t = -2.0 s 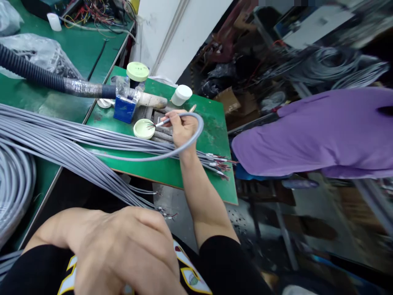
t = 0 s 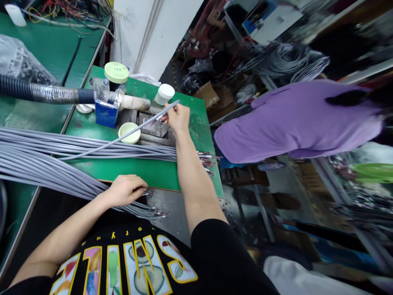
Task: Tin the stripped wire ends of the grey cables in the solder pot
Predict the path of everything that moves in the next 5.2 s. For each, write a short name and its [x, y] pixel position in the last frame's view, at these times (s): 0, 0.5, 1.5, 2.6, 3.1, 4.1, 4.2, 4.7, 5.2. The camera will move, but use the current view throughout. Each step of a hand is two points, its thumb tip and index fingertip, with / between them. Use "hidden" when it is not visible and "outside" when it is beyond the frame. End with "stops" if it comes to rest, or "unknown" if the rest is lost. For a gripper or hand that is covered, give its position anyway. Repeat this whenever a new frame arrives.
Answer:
grey cable with stripped wire ends: [126, 136] [127, 137] [167, 236] [159, 236] [159, 237] [129, 156] [138, 162] hidden hidden
grey cable with stripped wire ends: hidden hidden hidden hidden hidden hidden hidden [158, 197] [160, 226]
left hand: [146, 188]/[147, 192] [147, 190]/[149, 193] [152, 194]/[151, 178] [150, 182]/[144, 190] [145, 183]/[142, 192] [138, 157]/[138, 156] [140, 164]/[140, 163] [150, 184]/[150, 181] [157, 192]/[151, 193]
right hand: [163, 103]/[164, 110] [164, 103]/[164, 112] [166, 193]/[163, 186] [157, 191]/[153, 185] [156, 195]/[152, 189] [149, 193]/[142, 185] [171, 173]/[160, 165] [156, 205]/[145, 199] [155, 199]/[143, 206]

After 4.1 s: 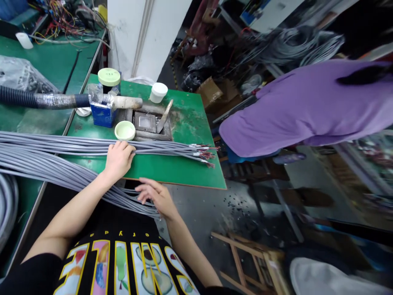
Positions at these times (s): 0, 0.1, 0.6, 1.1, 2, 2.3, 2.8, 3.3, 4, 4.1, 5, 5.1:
grey cable with stripped wire ends: [126, 152] [133, 157] hidden hidden hidden hidden hidden hidden hidden hidden hidden hidden
grey cable with stripped wire ends: hidden hidden [152, 187] [152, 211] [151, 214] [151, 214] [138, 191] [141, 190] [142, 192] [142, 192] [148, 181] [149, 176]
left hand: [134, 153]/[135, 152] [135, 159]/[136, 158] [141, 173]/[143, 172] [147, 179]/[144, 182] [133, 177]/[133, 176] [132, 179]/[135, 177] [139, 181]/[143, 182] [142, 173]/[139, 175] [143, 171]/[138, 173] [144, 169]/[139, 173] [114, 158]/[114, 163] [118, 162]/[120, 166]
right hand: [146, 185]/[139, 179] [164, 165]/[154, 159] [150, 194]/[140, 190] [148, 188]/[139, 196] [145, 192]/[137, 202] [145, 192]/[136, 203] [147, 186]/[140, 193] [134, 182]/[139, 168] [144, 175]/[142, 178] [147, 169]/[143, 170] [133, 132]/[139, 139] [130, 130]/[133, 135]

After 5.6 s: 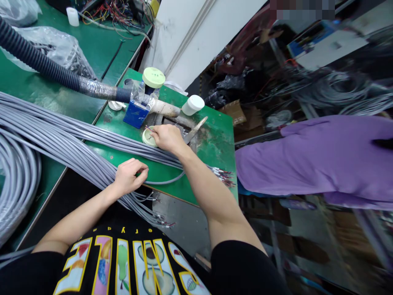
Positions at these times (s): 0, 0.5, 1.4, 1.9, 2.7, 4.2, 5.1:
grey cable with stripped wire ends: [166, 183] [170, 181] [174, 178] [174, 178] [174, 178] [172, 214] [171, 218]
left hand: [147, 168]/[147, 173] [146, 168]/[147, 172] [147, 167]/[148, 172] [147, 167]/[148, 172] [147, 168]/[148, 173] [168, 169]/[170, 176] [179, 197]/[169, 191]
right hand: [152, 133]/[152, 135] [169, 127]/[170, 133] [180, 131]/[179, 135] [181, 130]/[180, 135] [180, 132]/[179, 136] [169, 184]/[163, 186] [176, 167]/[172, 179]

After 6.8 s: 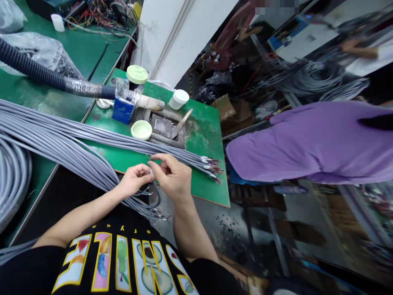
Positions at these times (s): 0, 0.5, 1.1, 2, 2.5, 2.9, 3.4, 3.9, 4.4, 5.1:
grey cable with stripped wire ends: [158, 202] [156, 201] [160, 205] [163, 209] [183, 211] [180, 169] [166, 159] [166, 160] [168, 149] [167, 149]
left hand: [157, 176]/[152, 175] [161, 181]/[153, 180] [155, 174]/[153, 173] [150, 167]/[149, 168] [154, 165]/[154, 163] [132, 161]/[135, 159] stops
right hand: [151, 162]/[148, 160] [156, 163]/[152, 162] [160, 155]/[159, 159] [159, 165]/[150, 162] [162, 167]/[155, 160] [170, 119]/[163, 121] [143, 120]/[142, 121] [146, 119]/[144, 119] [175, 111]/[172, 114] [172, 113]/[170, 115]

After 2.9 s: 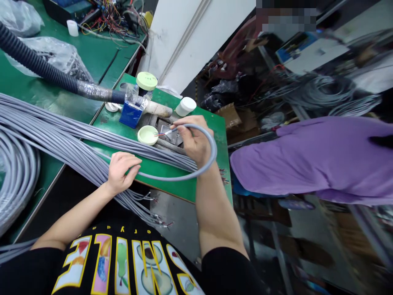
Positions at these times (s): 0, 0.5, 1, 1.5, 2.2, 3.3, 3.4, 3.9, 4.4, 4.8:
grey cable with stripped wire ends: [187, 177] [172, 165] [173, 167] [174, 155] [173, 154] [170, 226] [170, 226] [169, 225] stops
left hand: [138, 165]/[142, 164] [138, 166]/[141, 162] [137, 165]/[141, 161] [137, 164]/[140, 159] [138, 164]/[141, 161] [167, 182]/[160, 196] [166, 182]/[159, 196] [166, 182]/[157, 189] [157, 174]/[155, 176] [158, 175]/[155, 177]
right hand: [179, 126]/[172, 127] [151, 124]/[149, 125] [154, 124]/[152, 124] [183, 118]/[180, 120] [180, 120]/[177, 121] [162, 194]/[159, 205] [161, 194]/[159, 207] [161, 194]/[157, 206] [160, 193]/[156, 203] [157, 193]/[156, 203]

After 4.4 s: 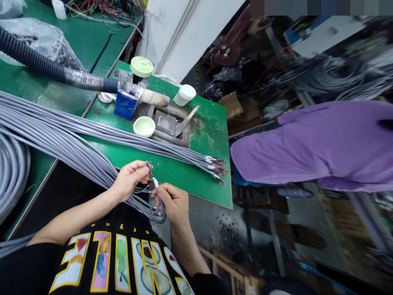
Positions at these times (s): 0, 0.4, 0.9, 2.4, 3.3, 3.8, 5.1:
grey cable with stripped wire ends: [163, 218] [162, 217] [161, 218] [158, 218] stops
right hand: [156, 186]/[152, 196] [152, 186]/[152, 196] [157, 181]/[151, 192] [157, 179]/[151, 191] [159, 178]/[151, 190] [158, 178]/[151, 190] [153, 175]/[148, 187]

